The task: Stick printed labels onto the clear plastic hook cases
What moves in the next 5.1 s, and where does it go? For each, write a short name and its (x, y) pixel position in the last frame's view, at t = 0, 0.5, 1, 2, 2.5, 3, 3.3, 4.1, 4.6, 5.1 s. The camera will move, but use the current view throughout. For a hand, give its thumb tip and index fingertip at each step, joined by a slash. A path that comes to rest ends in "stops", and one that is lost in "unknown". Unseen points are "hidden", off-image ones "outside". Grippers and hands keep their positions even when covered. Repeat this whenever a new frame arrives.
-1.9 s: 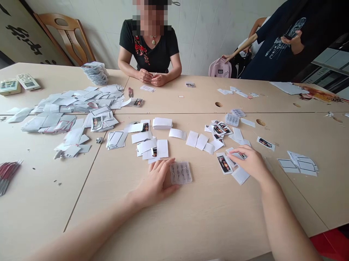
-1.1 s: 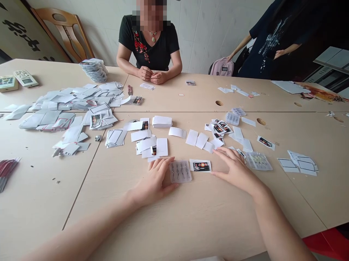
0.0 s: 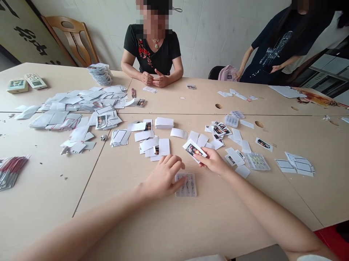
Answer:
black printed label: (194, 151) (183, 151) (182, 153) (179, 152) (175, 149) (173, 147) (172, 147) (171, 148) (170, 147) (177, 156)
white label backing paper: (194, 151) (185, 150) (183, 151) (185, 155) (185, 154) (186, 154) (186, 153) (188, 153) (184, 154) (183, 169)
left hand: (185, 178)/(185, 171) (180, 165)/(184, 156) (179, 163)/(182, 158) (173, 152)/(172, 156) (168, 148)/(168, 152) (166, 146)/(165, 150) (165, 146)/(164, 149) (164, 146)/(163, 148) (162, 144)/(162, 147) (171, 158)/(169, 160)
right hand: (194, 155)/(197, 158) (184, 161)/(183, 165) unknown

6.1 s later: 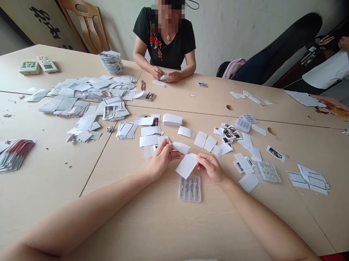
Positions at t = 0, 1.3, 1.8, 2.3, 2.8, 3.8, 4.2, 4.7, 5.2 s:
clear plastic case of dark hooks: (190, 188) (190, 188) (192, 173) stops
black printed label: (181, 148) (207, 145) (210, 164) (197, 171) (199, 169) (198, 165) (198, 166) (197, 170) (194, 168)
white label backing paper: (187, 165) (201, 139) stops
left hand: (175, 143)/(172, 147) (192, 182)/(192, 151) (195, 187)/(196, 173) (194, 172)/(189, 171) (195, 173)/(189, 172) (193, 168)/(188, 168) (193, 169)/(188, 169) (194, 167)/(188, 172) (187, 164)/(184, 170)
right hand: (197, 157)/(199, 167) (217, 149)/(214, 138) (215, 164)/(215, 161) (205, 174)/(205, 175) (206, 169)/(204, 170) (206, 169)/(208, 176) (207, 170)/(209, 176) (206, 171)/(209, 181) (202, 169)/(211, 178)

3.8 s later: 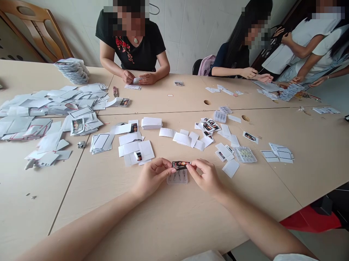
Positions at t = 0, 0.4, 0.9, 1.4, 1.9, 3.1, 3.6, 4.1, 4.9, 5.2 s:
left hand: (176, 169)/(171, 171) (176, 170)/(172, 171) (176, 168)/(172, 174) (171, 167)/(169, 173) (172, 166)/(169, 170) (173, 166)/(170, 170) (173, 167)/(170, 171) (173, 167)/(170, 171) (172, 165)/(166, 167) (170, 163)/(168, 173)
right hand: (189, 167)/(192, 173) (190, 168)/(193, 173) (189, 169)/(194, 178) (187, 167)/(196, 174) (187, 165)/(193, 172) (187, 164)/(193, 170) (187, 164)/(194, 171) (187, 165)/(193, 172) (186, 162)/(186, 164) (186, 163)/(188, 166)

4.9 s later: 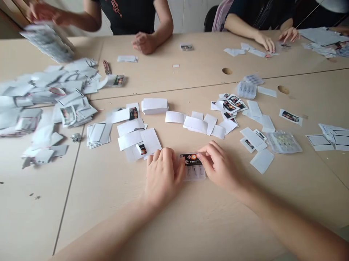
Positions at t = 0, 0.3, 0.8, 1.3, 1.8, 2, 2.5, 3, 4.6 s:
clear plastic case of dark hooks: (193, 168) (191, 172) (191, 199) (198, 192) (195, 192) (195, 170) (156, 43) (156, 43) hidden
black printed label: (191, 159) (191, 162) (191, 178) (195, 169) (192, 166) (194, 150) hidden hidden hidden
clear hook case with yellow-green beads: (284, 142) (284, 142) (284, 142) (284, 142) (284, 142) (284, 142) (284, 142) (284, 142) (191, 170)
white rectangular label sheet: (262, 160) (262, 160) (262, 160) (262, 160) (262, 160) (262, 160) (262, 160) (238, 168) (222, 198)
left hand: (181, 159)/(175, 161) (179, 158)/(177, 169) (186, 164)/(182, 180) (191, 175)/(188, 171) (187, 171)/(186, 167) (177, 163)/(178, 148) (185, 171)/(186, 159) (187, 171)/(190, 161) (192, 177)/(187, 159)
right hand: (200, 155)/(200, 157) (202, 158)/(203, 161) (194, 168)/(194, 179) (192, 178)/(191, 170) (204, 172)/(202, 174) (203, 151)/(203, 153) (211, 129)/(211, 112) (240, 180)/(234, 162) unknown

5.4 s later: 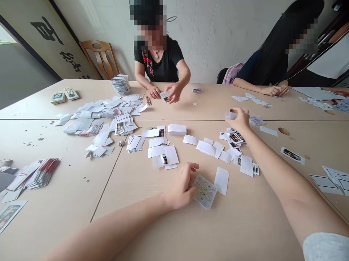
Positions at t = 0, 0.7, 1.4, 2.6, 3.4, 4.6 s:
clear hook case with yellow-green beads: (203, 191) (203, 193) (206, 194) (204, 181) (206, 181) (206, 188)
clear plastic case of dark hooks: (232, 116) (212, 132) stops
clear plastic case of dark hooks: (256, 121) (251, 120) (211, 130) stops
white rectangular label sheet: (246, 165) (246, 165) (246, 165) (247, 167) (269, 155) (264, 156)
left hand: (192, 191)/(199, 172) (190, 192)/(198, 173) (204, 199)/(206, 182) (205, 193)/(207, 180) (204, 192)/(207, 181) (209, 204)/(208, 188)
right hand: (227, 122)/(233, 112) (248, 121)/(255, 119) (219, 147)/(219, 139) (238, 172)/(234, 172) (259, 159)/(265, 145) (253, 159)/(246, 154)

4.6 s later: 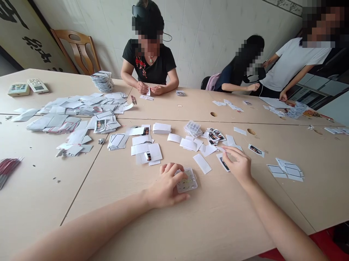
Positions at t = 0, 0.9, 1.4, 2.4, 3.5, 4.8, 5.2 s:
left hand: (188, 194)/(188, 180) (178, 163)/(176, 168) (178, 164)/(176, 169) (175, 159)/(175, 164) (176, 164)/(176, 163) (175, 163)/(177, 164) (175, 162)/(176, 166)
right hand: (225, 153)/(220, 149) (180, 164)/(179, 159) (181, 166)/(179, 163) (191, 157)/(188, 149) (181, 169)/(178, 170) (183, 165)/(182, 168) (185, 165)/(183, 170)

